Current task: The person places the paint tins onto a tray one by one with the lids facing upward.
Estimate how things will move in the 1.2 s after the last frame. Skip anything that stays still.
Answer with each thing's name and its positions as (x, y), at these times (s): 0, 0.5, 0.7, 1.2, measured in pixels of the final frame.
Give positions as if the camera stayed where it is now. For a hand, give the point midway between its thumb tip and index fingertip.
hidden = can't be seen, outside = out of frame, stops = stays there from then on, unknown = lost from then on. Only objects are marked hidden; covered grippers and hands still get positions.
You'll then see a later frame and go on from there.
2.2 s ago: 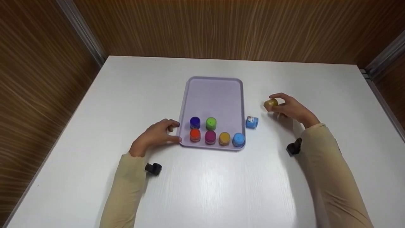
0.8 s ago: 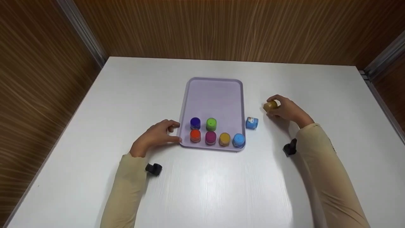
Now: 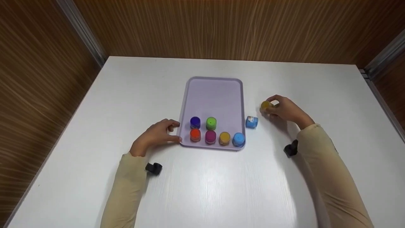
yellow paint tin: (266, 106) (263, 106) (261, 105) (257, 103)
right hand: (269, 105) (265, 105) (264, 104) (259, 103)

